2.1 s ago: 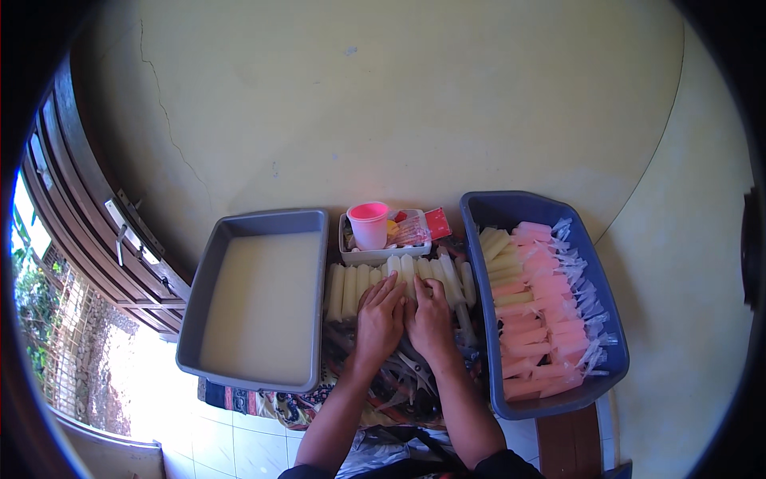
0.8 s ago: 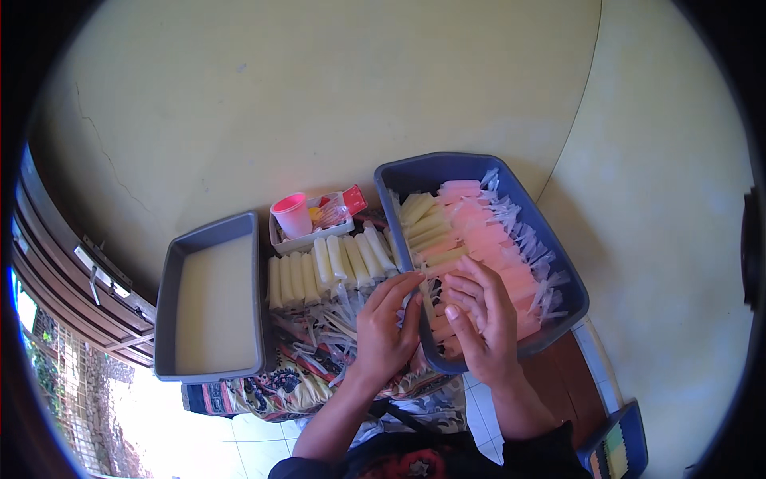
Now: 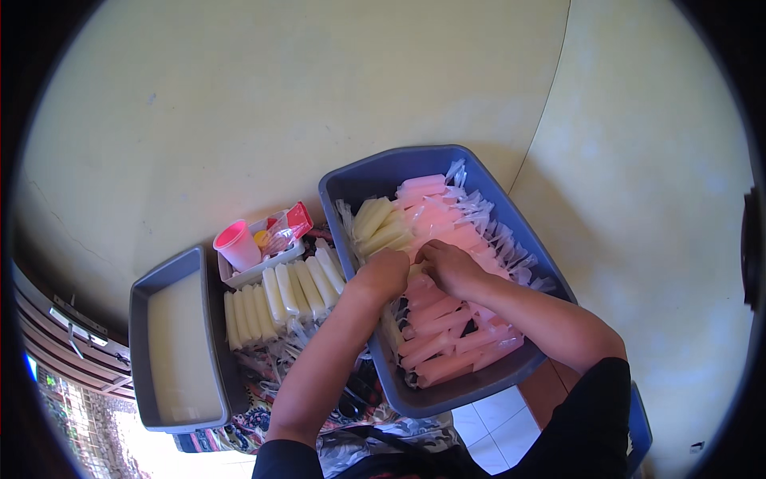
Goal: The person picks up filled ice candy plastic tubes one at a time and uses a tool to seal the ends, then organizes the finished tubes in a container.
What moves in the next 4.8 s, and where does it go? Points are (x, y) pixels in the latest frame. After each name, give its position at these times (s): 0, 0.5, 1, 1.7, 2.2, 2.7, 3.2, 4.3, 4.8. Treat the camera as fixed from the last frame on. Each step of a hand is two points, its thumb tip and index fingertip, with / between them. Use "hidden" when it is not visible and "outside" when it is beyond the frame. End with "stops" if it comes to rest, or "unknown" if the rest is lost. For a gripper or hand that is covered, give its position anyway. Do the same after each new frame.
pale yellow ice candy tube: (414, 269) (416, 278) (423, 241) (343, 326) (298, 358) (291, 372) (290, 373) (274, 370) (286, 386)
black-handled scissors: (358, 393) (358, 393) (358, 393) (358, 393) (358, 393) (358, 393) (344, 367) (336, 390) (330, 394)
left hand: (394, 280)/(399, 273) (394, 289)/(402, 275) (423, 251)/(416, 230) (346, 324)/(332, 306) (296, 379)/(282, 362) (300, 377)/(285, 356) (299, 377)/(285, 357) (279, 379)/(267, 360) (287, 393)/(281, 378)
right hand: (426, 271)/(419, 259) (427, 283)/(419, 270) (435, 258)/(438, 243) (344, 361)/(348, 290) (302, 370)/(309, 334) (325, 383)/(322, 347) (357, 391)/(347, 359) (339, 434)/(331, 375) (337, 436)/(326, 381)

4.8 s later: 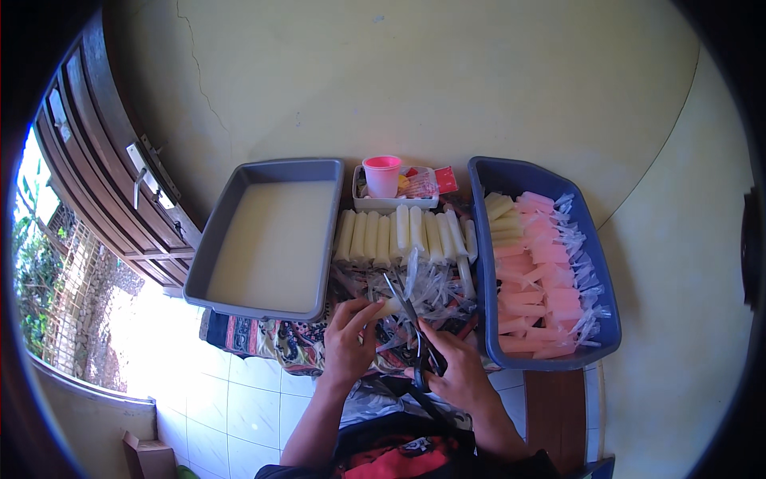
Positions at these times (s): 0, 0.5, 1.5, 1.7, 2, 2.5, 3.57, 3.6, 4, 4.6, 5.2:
pale yellow ice candy tube: (382, 310) (382, 312) (374, 313) (373, 312) (374, 314) (380, 313) (417, 227) stops
black-handled scissors: (419, 332) (416, 336) (417, 330) (419, 318) (410, 315) (409, 318) (422, 330) stops
left hand: (373, 319)/(381, 301) (369, 322)/(380, 306) (364, 324)/(371, 306) (364, 325)/(369, 305) (364, 325)/(370, 306) (371, 328)/(374, 307) (415, 244)/(418, 228) (414, 245)/(418, 228) (413, 249)/(419, 229) (407, 248)/(412, 229) (391, 309)/(398, 293)
right hand: (407, 374)/(423, 318) (407, 378)/(422, 324) (410, 370)/(422, 319) (420, 355)/(425, 310) (424, 346)/(415, 309) (421, 348)/(415, 311) (433, 245)/(445, 222) (432, 245)/(444, 223) (423, 262)/(434, 227) (423, 273)/(439, 232) (436, 333)/(458, 297)

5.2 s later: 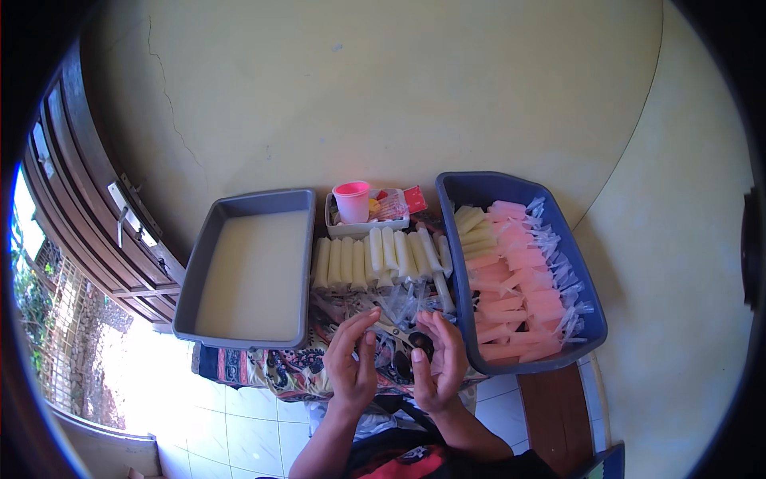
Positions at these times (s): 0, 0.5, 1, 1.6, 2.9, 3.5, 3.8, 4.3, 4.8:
pale yellow ice candy tube: (481, 262) (481, 262) (481, 262) (486, 245) (402, 308) (371, 324) (368, 326) stops
left hand: (372, 331)/(376, 315) (434, 306)/(441, 288) (477, 232)/(484, 225) (468, 247)/(465, 242) (389, 321)/(384, 297) (373, 341)/(363, 319) stops
right hand: (417, 350)/(435, 313) (480, 339)/(505, 295) (496, 244)/(503, 219) (479, 252)/(477, 239) (396, 346)/(410, 305) (374, 352)/(382, 322) (381, 353)/(390, 321) (405, 365)/(411, 332) (415, 365)/(415, 336)

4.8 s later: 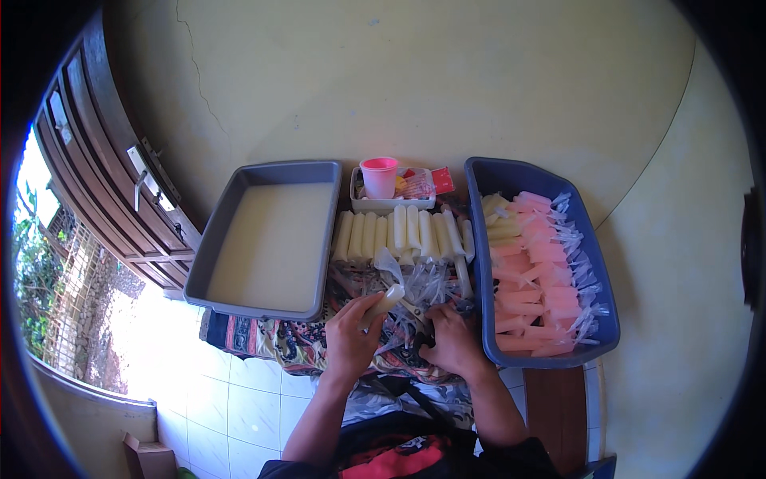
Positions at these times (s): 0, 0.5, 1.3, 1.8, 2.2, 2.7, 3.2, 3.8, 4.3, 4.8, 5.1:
pale yellow ice candy tube: (382, 307) (373, 293) (376, 311) (378, 312) (376, 312) (377, 315) (376, 315) (374, 315) (374, 313) (380, 290) (387, 250)
black-handled scissors: (420, 326) (423, 326) (412, 333) (413, 341) (412, 346) (410, 339) (410, 344) (408, 326) (405, 319) (396, 328) (396, 328)
left hand: (382, 316)/(378, 294) (369, 306)/(370, 282) (365, 323)/(374, 304) (363, 325)/(375, 306) (360, 325)/(371, 307) (362, 328)/(376, 310) (359, 328)/(374, 310) (362, 325)/(371, 307) (367, 325)/(371, 306) (380, 303)/(370, 279) (390, 259)/(377, 241)
right hand: (425, 348)/(428, 318) (408, 371)/(427, 314) (401, 376)/(416, 318) (402, 379)/(417, 328) (401, 379)/(414, 332) (403, 376)/(411, 328) (401, 377)/(407, 333) (411, 358)/(415, 311) (419, 345)/(410, 310) (400, 312)/(399, 280) (387, 291)/(396, 246)

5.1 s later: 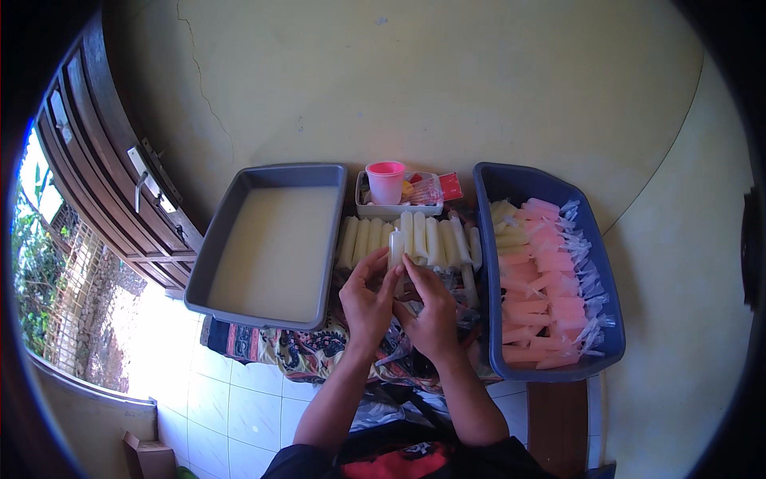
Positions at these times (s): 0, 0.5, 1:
pale yellow ice candy tube: (396, 257) (397, 227) (397, 221)
left hand: (399, 267)/(386, 248) (395, 241)/(391, 226) (402, 251)/(394, 228)
right hand: (395, 300)/(406, 254) (398, 256)/(402, 228) (403, 254)/(404, 227)

